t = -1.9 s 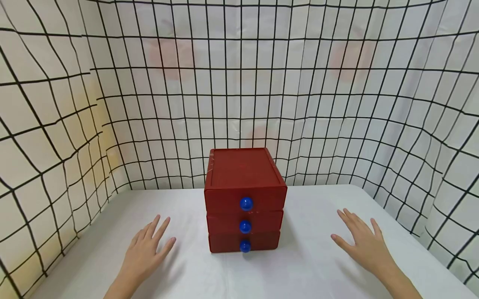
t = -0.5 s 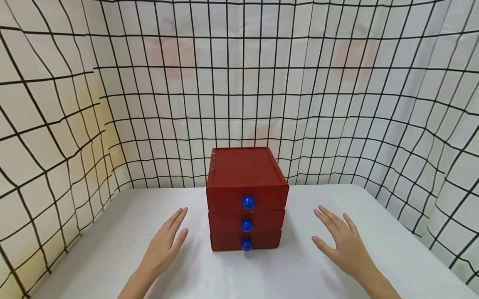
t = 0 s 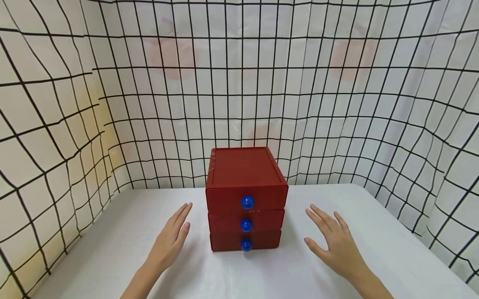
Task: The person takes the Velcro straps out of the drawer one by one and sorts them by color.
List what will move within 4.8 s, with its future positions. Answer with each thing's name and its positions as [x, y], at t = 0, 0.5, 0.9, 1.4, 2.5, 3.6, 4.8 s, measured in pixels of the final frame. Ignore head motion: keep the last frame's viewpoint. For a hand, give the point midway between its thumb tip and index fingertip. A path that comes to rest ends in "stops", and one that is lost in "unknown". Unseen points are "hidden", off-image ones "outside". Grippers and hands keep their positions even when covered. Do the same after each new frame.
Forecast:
left hand: [195, 212] [197, 208] [199, 206] [203, 203] [207, 191] [207, 180] [213, 178]
right hand: [308, 223] [298, 225] [292, 224] [287, 222] [274, 220] [256, 212] [246, 207]

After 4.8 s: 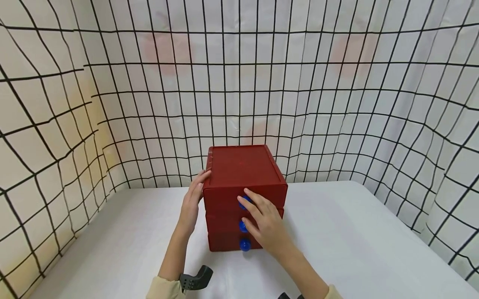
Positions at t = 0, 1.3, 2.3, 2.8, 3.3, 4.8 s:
red drawer with blue knob: [245, 198] [246, 204] [248, 211] [248, 215] [250, 219] [250, 224]
right hand: [244, 207] [243, 218] [244, 226] [245, 231] [248, 238] [248, 249]

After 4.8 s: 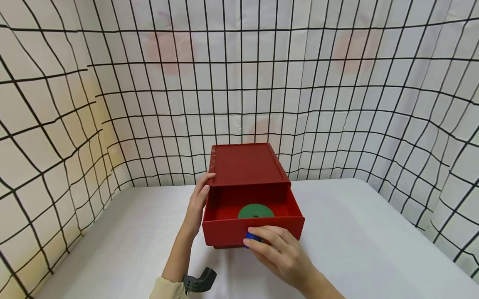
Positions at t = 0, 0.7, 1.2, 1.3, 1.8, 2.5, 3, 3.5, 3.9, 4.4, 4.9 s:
right hand: [252, 246] [253, 251] [254, 251] [256, 251] [274, 229] [274, 205] [265, 206] [257, 212] [254, 221] stops

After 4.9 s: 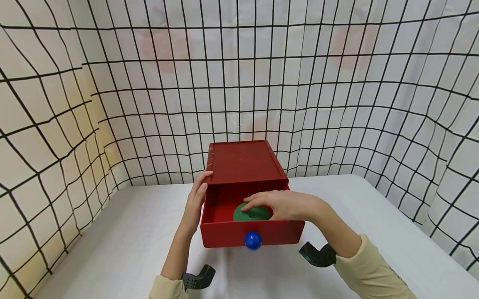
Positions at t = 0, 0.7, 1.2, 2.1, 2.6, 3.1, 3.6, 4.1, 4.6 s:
green Velcro strap roll: [252, 213] [254, 209] [261, 204] [281, 194] [296, 196] [312, 199] [324, 197] [329, 198] [334, 205]
right hand: [251, 221] [250, 214] [258, 206] [282, 197] [299, 200] [315, 203] [323, 200] [327, 201] [332, 206]

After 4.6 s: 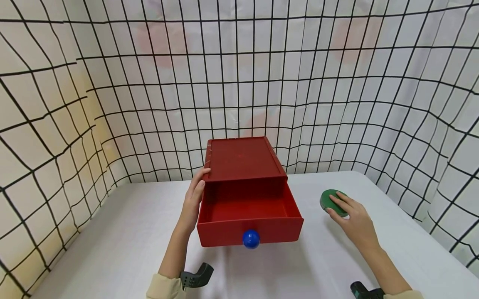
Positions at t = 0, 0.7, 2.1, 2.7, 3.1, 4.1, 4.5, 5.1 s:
green Velcro strap roll: [335, 203] [340, 211] [339, 218] stops
right hand: [332, 204] [336, 209] [335, 217] [334, 213] [326, 207] [309, 210] [307, 218] [293, 231]

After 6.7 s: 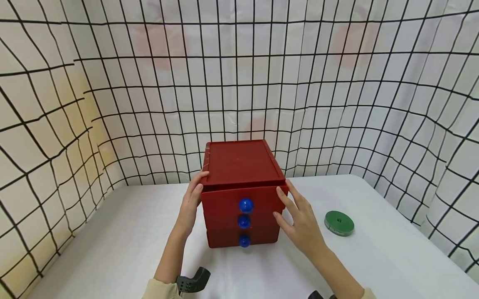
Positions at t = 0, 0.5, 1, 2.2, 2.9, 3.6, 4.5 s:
right hand: [279, 201] [277, 197] [277, 196] [248, 223] [242, 234] [242, 235] [243, 242]

